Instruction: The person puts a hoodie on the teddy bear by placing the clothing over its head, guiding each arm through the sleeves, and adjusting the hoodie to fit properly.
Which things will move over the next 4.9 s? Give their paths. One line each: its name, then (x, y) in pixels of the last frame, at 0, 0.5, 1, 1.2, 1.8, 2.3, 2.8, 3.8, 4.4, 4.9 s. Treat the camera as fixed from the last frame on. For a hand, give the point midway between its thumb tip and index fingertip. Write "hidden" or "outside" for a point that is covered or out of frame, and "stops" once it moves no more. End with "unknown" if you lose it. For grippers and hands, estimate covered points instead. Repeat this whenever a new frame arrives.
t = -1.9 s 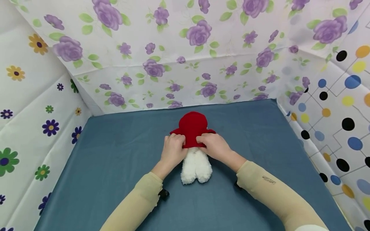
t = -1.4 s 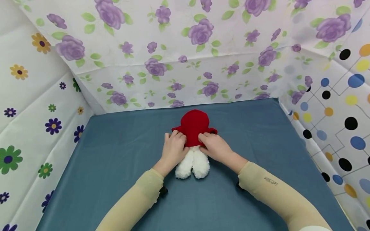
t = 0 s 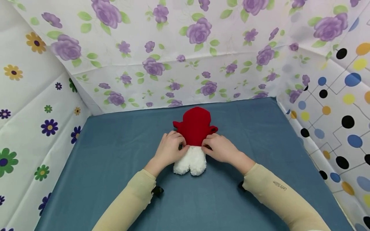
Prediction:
left hand: (184, 147) (178, 141) (178, 141) (180, 141) (186, 120) (189, 122) (190, 119) (191, 128) (192, 121) (193, 124)
right hand: (200, 148) (200, 147) (200, 148) (200, 148) (199, 122) (197, 121) (197, 120) (200, 129) stops

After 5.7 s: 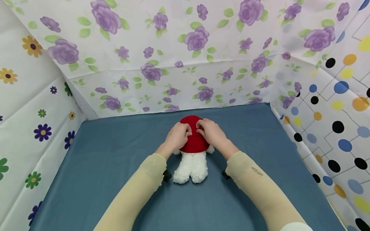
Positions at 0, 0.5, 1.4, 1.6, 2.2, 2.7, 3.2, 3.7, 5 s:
left hand: (189, 134) (188, 133) (187, 129) (187, 132) (187, 135) (187, 135) (186, 134) (186, 135) (182, 129)

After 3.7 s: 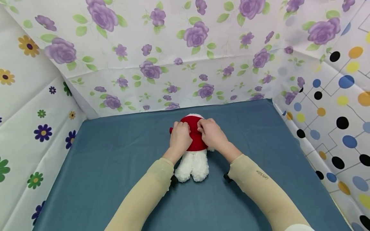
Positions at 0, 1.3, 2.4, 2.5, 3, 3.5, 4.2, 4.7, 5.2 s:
white teddy bear: (194, 154) (193, 155) (193, 155) (193, 155) (193, 155) (192, 153) (192, 153) (194, 153) (179, 151)
small red hoodie: (195, 134) (192, 136) (191, 141) (191, 141) (192, 141) (191, 138) (191, 138) (193, 138) (182, 135)
left hand: (187, 133) (183, 127) (183, 132) (183, 132) (183, 133) (166, 137) (178, 143) (179, 142) (169, 138)
right hand: (197, 129) (194, 125) (195, 131) (195, 131) (195, 131) (209, 129) (212, 133) (213, 133) (208, 135)

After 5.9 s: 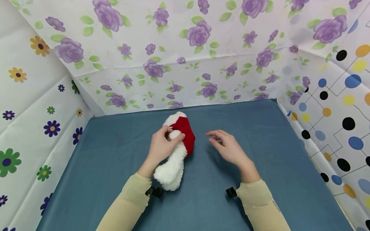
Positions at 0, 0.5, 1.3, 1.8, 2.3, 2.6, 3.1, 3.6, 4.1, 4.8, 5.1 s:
white teddy bear: (176, 151) (199, 153) (197, 154) stops
small red hoodie: (184, 133) (202, 138) (201, 137) (201, 139) (203, 139) (203, 140) stops
left hand: (176, 135) (191, 141) (192, 141) (194, 136) (200, 136) stops
right hand: (205, 136) (214, 141) (206, 145) (204, 144) (205, 146) (206, 147) (203, 147) (202, 143) (207, 140) (213, 137) (210, 139)

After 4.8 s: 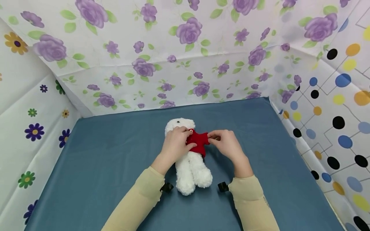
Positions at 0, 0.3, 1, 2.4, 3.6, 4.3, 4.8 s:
small red hoodie: (195, 142) (195, 143) (195, 143) (196, 142) (189, 143) (183, 143) (184, 141)
left hand: (192, 139) (192, 139) (190, 144) (197, 139) (184, 137) (169, 148) (171, 144)
right hand: (205, 137) (202, 140) (206, 136) (201, 139) (205, 130) (188, 143) (186, 144)

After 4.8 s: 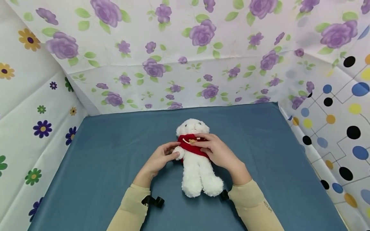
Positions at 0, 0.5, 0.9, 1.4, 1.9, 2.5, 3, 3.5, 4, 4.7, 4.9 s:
left hand: (179, 147) (179, 149) (177, 149) (175, 152) (170, 154) (170, 143) (170, 148) (173, 146) (172, 146) (175, 147) (176, 149)

